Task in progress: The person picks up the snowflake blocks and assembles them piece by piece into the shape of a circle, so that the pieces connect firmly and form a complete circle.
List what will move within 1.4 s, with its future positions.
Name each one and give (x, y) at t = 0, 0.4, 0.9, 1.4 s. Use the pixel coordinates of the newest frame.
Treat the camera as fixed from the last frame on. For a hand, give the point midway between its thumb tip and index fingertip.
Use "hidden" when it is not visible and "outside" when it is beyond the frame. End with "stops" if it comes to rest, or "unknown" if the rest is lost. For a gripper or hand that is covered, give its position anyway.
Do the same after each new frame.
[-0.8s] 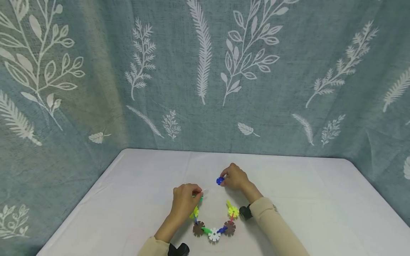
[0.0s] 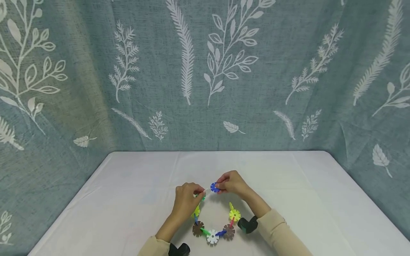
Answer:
blue snowflake block: (215, 188) (215, 193) (219, 198) (217, 198)
curved chain of multicolored snowflake blocks: (213, 237) (216, 238) (219, 241) (223, 234)
left hand: (197, 190) (200, 193) (208, 195) (208, 196)
right hand: (207, 183) (208, 188) (224, 204) (219, 200)

